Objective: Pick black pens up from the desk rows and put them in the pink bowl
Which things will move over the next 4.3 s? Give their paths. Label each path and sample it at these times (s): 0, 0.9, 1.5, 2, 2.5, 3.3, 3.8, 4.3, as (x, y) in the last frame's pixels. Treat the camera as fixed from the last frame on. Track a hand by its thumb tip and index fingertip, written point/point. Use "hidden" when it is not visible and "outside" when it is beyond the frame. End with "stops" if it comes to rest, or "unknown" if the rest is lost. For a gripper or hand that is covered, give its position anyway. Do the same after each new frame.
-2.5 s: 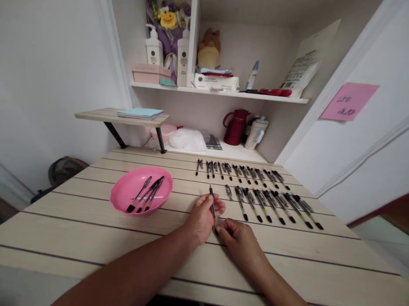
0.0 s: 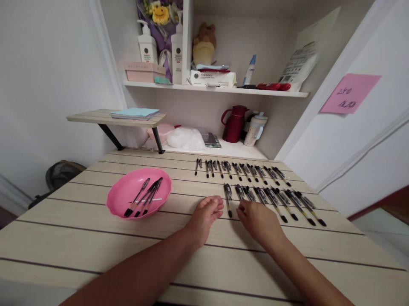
black pen: (146, 199) (152, 192) (155, 188) (227, 214) (223, 227) (206, 214) stops
clear and black pen cap: hidden hidden hidden hidden (247, 190) (224, 174) hidden hidden
left hand: (217, 200)/(220, 199) (166, 174)/(169, 173) (154, 197)/(151, 198) (231, 218)/(226, 212) (228, 222)/(231, 217) (213, 205)/(215, 196) stops

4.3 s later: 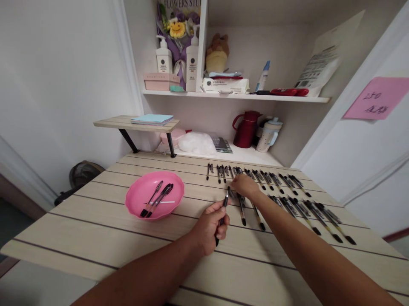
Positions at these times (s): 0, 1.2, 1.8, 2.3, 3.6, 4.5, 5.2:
black pen: (222, 217) (224, 219) (224, 224) (224, 226) (225, 224) (222, 222) (219, 217)
left hand: (228, 210)/(230, 202) (230, 210)/(232, 210) (230, 210)/(231, 217) (230, 209)/(231, 216) (231, 210)/(233, 216) (226, 206)/(229, 212) (224, 205)/(226, 204)

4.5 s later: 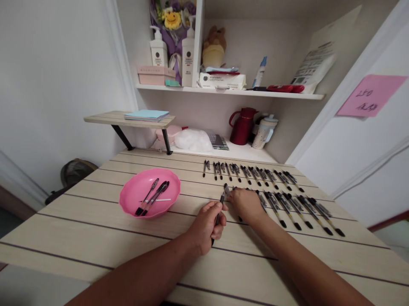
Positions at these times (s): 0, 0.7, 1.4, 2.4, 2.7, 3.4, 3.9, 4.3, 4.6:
black pen: (218, 219) (215, 214) (220, 198) (221, 201) (221, 201) (222, 201) stops
left hand: (222, 203)/(225, 209) (220, 202)/(222, 201) (223, 191)/(221, 189) (223, 187)/(221, 186) (223, 185)/(224, 181) (225, 189)/(225, 180) (225, 189)/(225, 183) stops
right hand: (230, 197)/(234, 201) (241, 215)/(246, 225) (244, 247)/(248, 254) stops

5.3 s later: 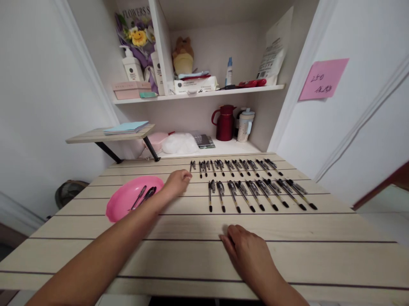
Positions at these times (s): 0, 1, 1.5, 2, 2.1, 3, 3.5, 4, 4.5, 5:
black pen: (149, 195) (133, 205) (177, 198) (195, 201) (195, 201) (174, 211) (171, 209) (171, 210) (174, 209) (174, 210)
clear and black pen cap: hidden hidden hidden hidden hidden (195, 176) (194, 183) (194, 186) (197, 185) (199, 185)
right hand: (226, 235)/(229, 241) (195, 229)/(202, 235) (192, 192)/(191, 198) (205, 190)/(202, 195) (206, 188)/(202, 193) (201, 175)/(206, 174) (201, 185)/(203, 182) (206, 176)/(208, 179) (208, 183)/(211, 185) (203, 183)/(207, 182)

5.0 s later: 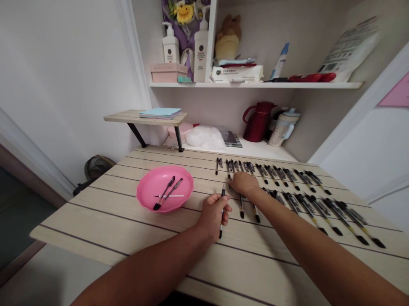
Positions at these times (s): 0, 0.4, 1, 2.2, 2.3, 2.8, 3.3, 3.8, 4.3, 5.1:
black pen: (222, 212) (222, 212) (223, 211) (230, 220) (231, 220) (234, 222) (232, 222) (227, 218) (222, 213) (221, 213)
left hand: (229, 197)/(228, 201) (229, 198)/(229, 201) (231, 198)/(229, 202) (238, 203)/(237, 210) (238, 204)/(236, 210) (237, 201)/(239, 209) (236, 201)/(238, 208) (229, 197)/(233, 203) (225, 196)/(229, 199) (226, 195)/(230, 200)
right hand: (232, 182)/(235, 182) (236, 193)/(243, 196) (244, 210)/(243, 216) (235, 190)/(237, 198) (235, 190)/(238, 199) (238, 191)/(233, 197) (237, 192)/(234, 197) (248, 183)/(247, 181) (240, 194)/(234, 194) (237, 193)/(238, 196)

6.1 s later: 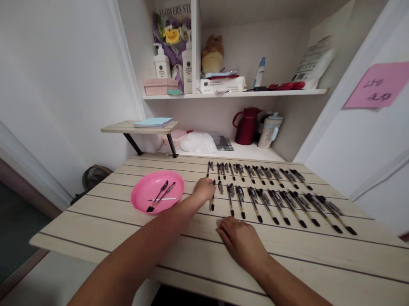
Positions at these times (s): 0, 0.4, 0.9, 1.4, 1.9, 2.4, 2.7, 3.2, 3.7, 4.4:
black pen: (158, 196) (158, 196) (158, 196) (158, 196) (158, 195) (207, 202) (225, 217) (225, 224) (201, 207) (199, 204)
clear and black pen cap: hidden hidden hidden hidden hidden hidden hidden (238, 198) (233, 179) (204, 181)
left hand: (217, 189)/(216, 187) (216, 190)/(216, 186) (217, 192)/(217, 189) (203, 178)/(205, 177) (163, 191)/(160, 191) (216, 195)/(211, 192) (236, 213)/(233, 215) (232, 215)/(235, 220) (204, 193)/(207, 193) (202, 190)/(205, 191)
right hand: (222, 228)/(222, 233) (222, 228)/(223, 233) (223, 228)/(224, 233) (224, 228)/(224, 234) (223, 230)/(223, 237) (226, 206)/(222, 201) (230, 190)/(225, 201) (241, 188)/(234, 194) (231, 170)/(229, 176) (206, 184)/(207, 181)

